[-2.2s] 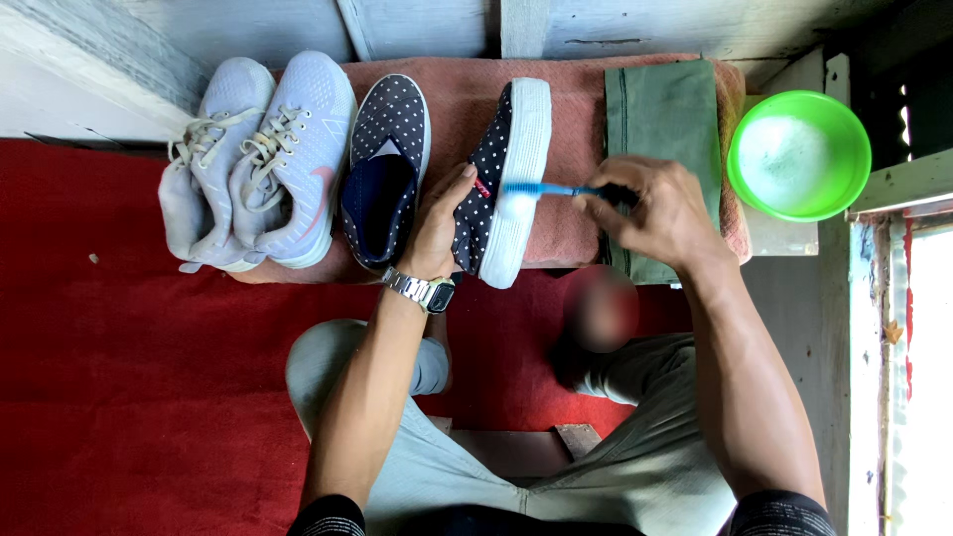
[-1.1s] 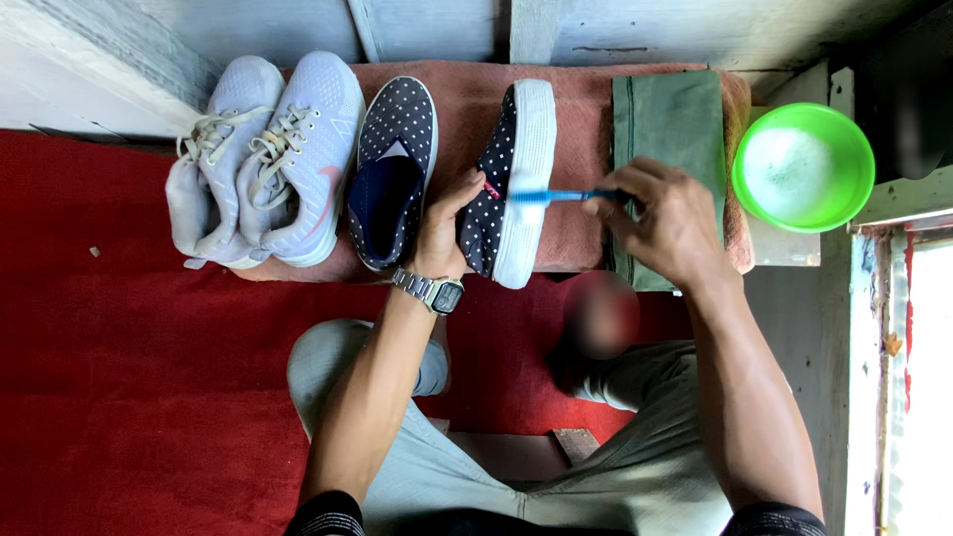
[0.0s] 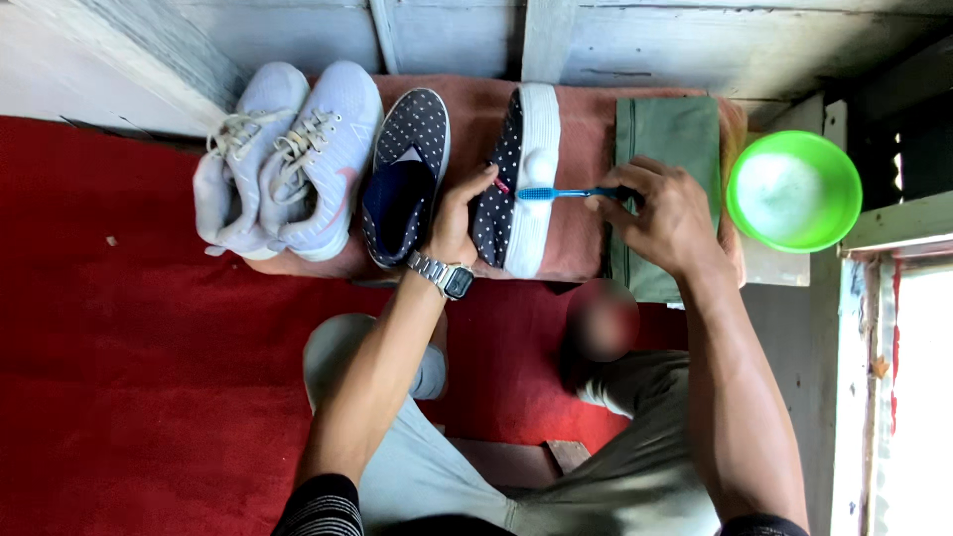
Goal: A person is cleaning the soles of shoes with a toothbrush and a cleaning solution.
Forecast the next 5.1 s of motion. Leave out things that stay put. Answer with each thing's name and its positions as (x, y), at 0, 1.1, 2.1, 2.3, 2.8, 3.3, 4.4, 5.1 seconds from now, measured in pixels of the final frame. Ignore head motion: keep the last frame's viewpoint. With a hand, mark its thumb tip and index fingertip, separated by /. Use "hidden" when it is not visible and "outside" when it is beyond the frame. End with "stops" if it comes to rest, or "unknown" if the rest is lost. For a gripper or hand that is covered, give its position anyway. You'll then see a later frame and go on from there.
blue toothbrush: (581, 192) (580, 197) (575, 199) (580, 195) (579, 193) (586, 203) (580, 226) (585, 208)
right hand: (599, 195)/(602, 186) (594, 201)/(597, 190) (590, 202)/(593, 196) (596, 202)/(599, 193) (598, 199)/(602, 192) (602, 213)/(599, 202) (593, 231)/(590, 221) (603, 221)/(601, 208)

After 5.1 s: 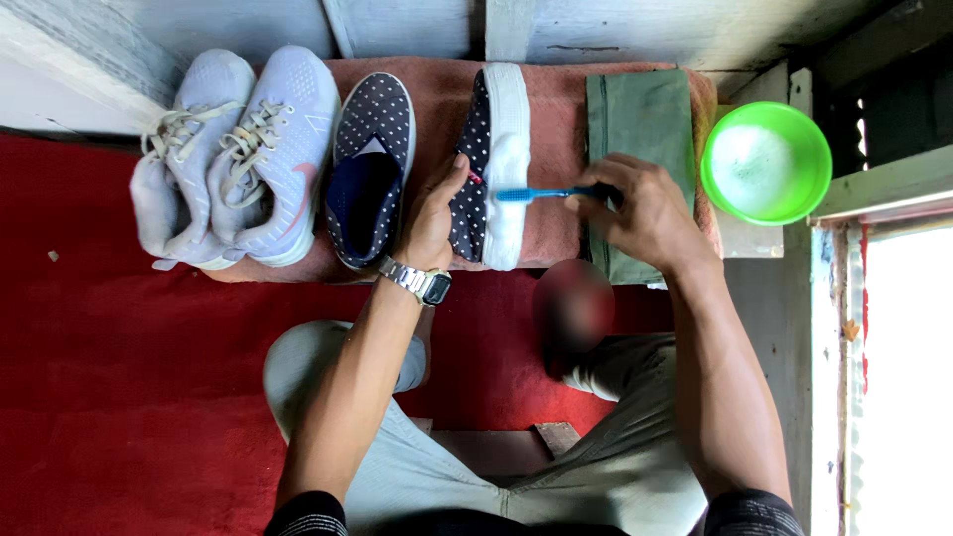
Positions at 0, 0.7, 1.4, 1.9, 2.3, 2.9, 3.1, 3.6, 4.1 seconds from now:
blue toothbrush: (560, 192) (557, 209) (546, 225) (554, 217) (554, 217) (559, 220) (556, 229) (559, 206) (556, 226)
left hand: (472, 153)/(484, 149) (470, 155)/(478, 152) (471, 155)/(477, 157) (470, 158)/(478, 147) (478, 154)/(489, 153) (476, 156)/(488, 168) stops
right hand: (579, 204)/(576, 191) (573, 214)/(572, 203) (560, 229)/(561, 221) (571, 225)/(572, 212) (570, 225)/(570, 210) (570, 226)/(574, 213) (569, 234)/(577, 223) (576, 215)/(579, 201) (570, 229)/(572, 221)

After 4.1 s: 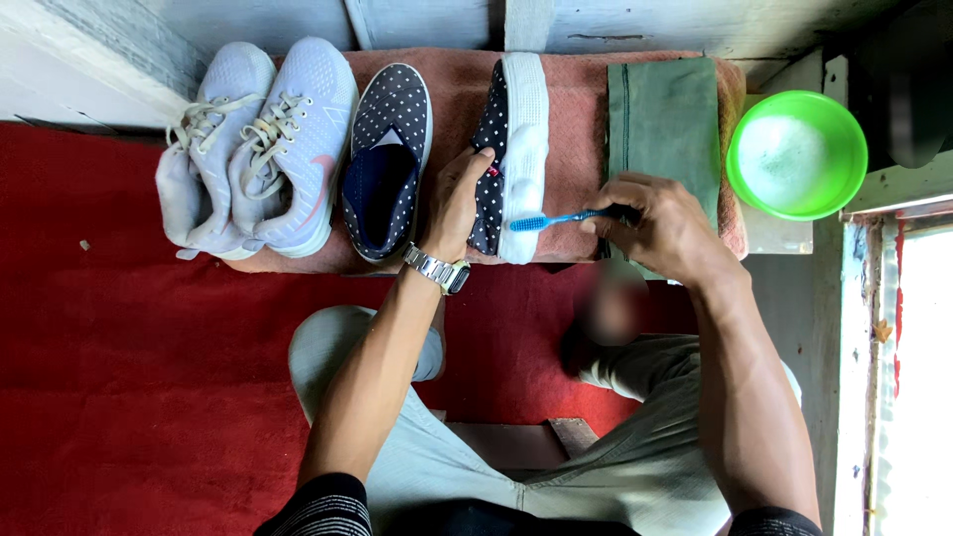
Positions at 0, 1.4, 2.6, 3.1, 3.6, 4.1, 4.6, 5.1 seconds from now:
right hand: (588, 221)/(590, 212) (596, 221)/(589, 207) (593, 227)/(584, 221) (601, 210)/(594, 208) (595, 198)/(594, 195) (577, 224)/(577, 213) (596, 216)/(600, 199) (579, 231)/(580, 217)

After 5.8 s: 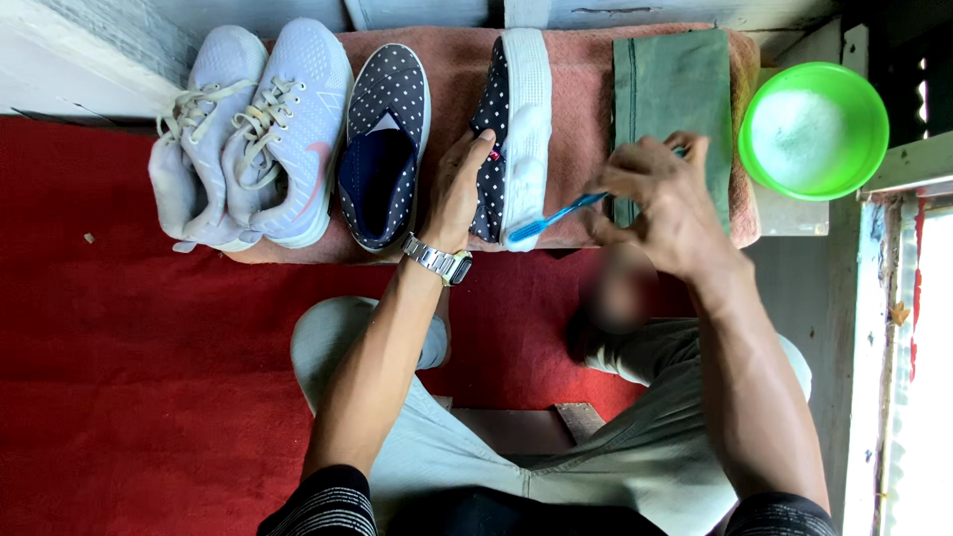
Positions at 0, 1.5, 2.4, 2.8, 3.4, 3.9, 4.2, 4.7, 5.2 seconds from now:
navy polka-dot slip-on shoe: (512, 140) (511, 140) (525, 152) (534, 153) (539, 151) (549, 155) (535, 144) (556, 159) (529, 139)
blue toothbrush: (572, 207) (579, 159) (608, 130) (617, 129) (625, 115) (663, 96) (612, 161) (677, 91) (583, 178)
left hand: (497, 131)/(508, 132) (493, 130)/(504, 144) (504, 145)/(501, 169) (511, 144)/(507, 169) (518, 142)/(506, 173) (513, 157)/(510, 178) (500, 147)/(522, 147) (519, 166)/(524, 178) (503, 138)/(492, 167)
right hand: (587, 217)/(589, 200) (598, 159)/(603, 149) (617, 132)/(632, 127) (628, 134)/(642, 130) (639, 121)/(650, 117) (668, 107)/(686, 117) (618, 171)/(628, 156) (684, 103)/(694, 117) (599, 181)/(607, 172)

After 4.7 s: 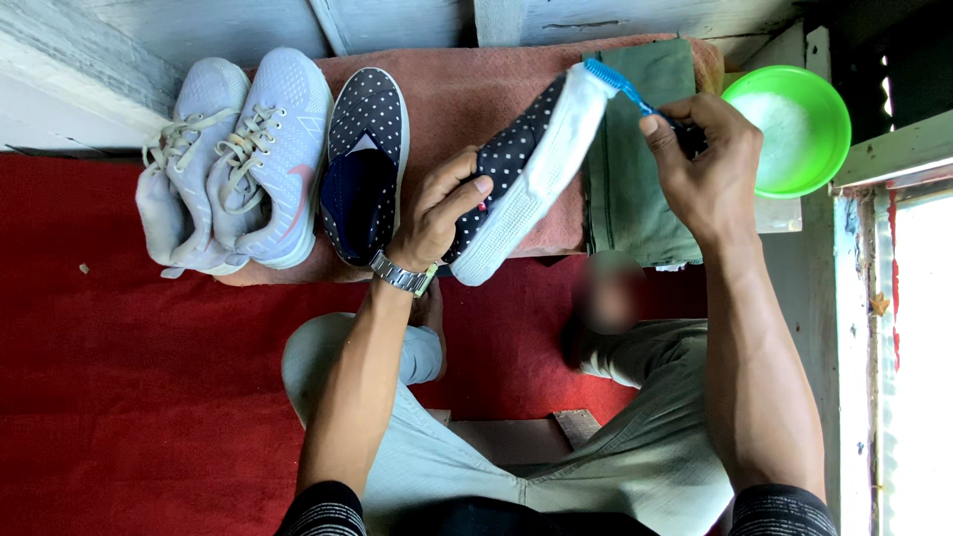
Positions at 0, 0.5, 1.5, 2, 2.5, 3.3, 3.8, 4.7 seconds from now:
navy polka-dot slip-on shoe: (524, 171) (496, 153) (543, 167) (555, 169) (544, 167) (532, 164) (520, 160) (506, 157)
blue toothbrush: (637, 101) (552, 188) (795, 155) (783, 154) (791, 144) (823, 144) (809, 153) (704, 98)
left hand: (488, 180)/(495, 190) (470, 154)/(462, 181) (512, 155)/(537, 140) (527, 156)/(530, 171) (513, 155)/(520, 165) (496, 159)/(506, 157) (487, 152)/(502, 153) (486, 145)/(486, 163)
right hand: (644, 113)/(656, 125) (567, 191)/(575, 182) (822, 186)/(802, 163) (794, 176)/(788, 161) (803, 175)/(798, 159) (858, 173)/(845, 145) (838, 171)/(821, 176) (729, 135)/(716, 122)

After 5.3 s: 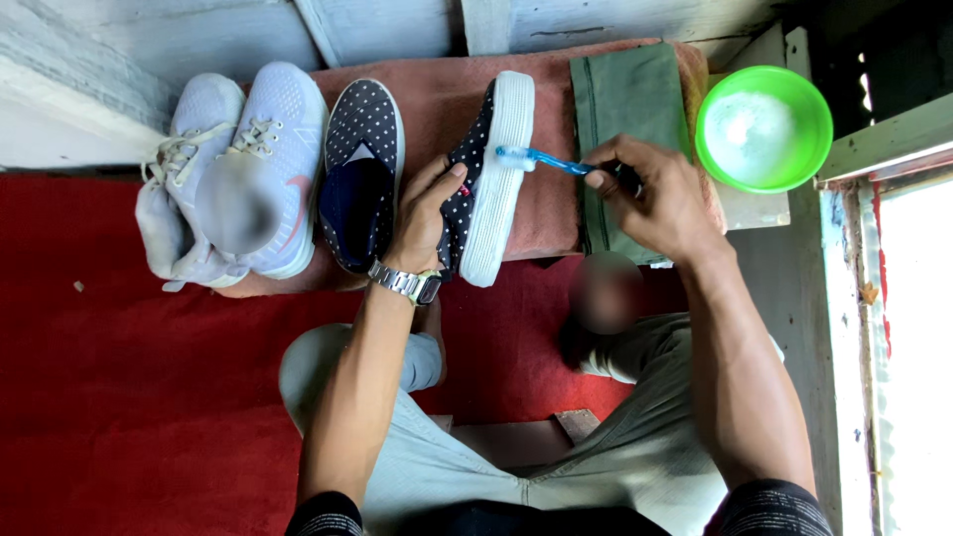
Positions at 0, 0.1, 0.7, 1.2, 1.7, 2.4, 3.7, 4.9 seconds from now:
navy polka-dot slip-on shoe: (485, 179) (483, 181) (482, 181) (486, 179) (494, 179) (489, 172) (488, 168) (479, 158)
blue toothbrush: (563, 164) (559, 168) (560, 151) (577, 122) (575, 141) (572, 140) (562, 152) (554, 159)
left hand: (473, 167)/(469, 184) (468, 169)/(465, 189) (466, 169)/(463, 188) (469, 170)/(464, 192) (479, 172)/(471, 198) (467, 167)/(467, 183) (473, 154)/(463, 179) (461, 145)/(461, 173)
right hand: (591, 175)/(584, 167) (586, 178)/(582, 169) (593, 161)/(585, 158) (607, 141)/(607, 132) (601, 152)/(599, 145) (599, 154)/(598, 146) (592, 167)/(587, 155) (592, 161)/(587, 168)

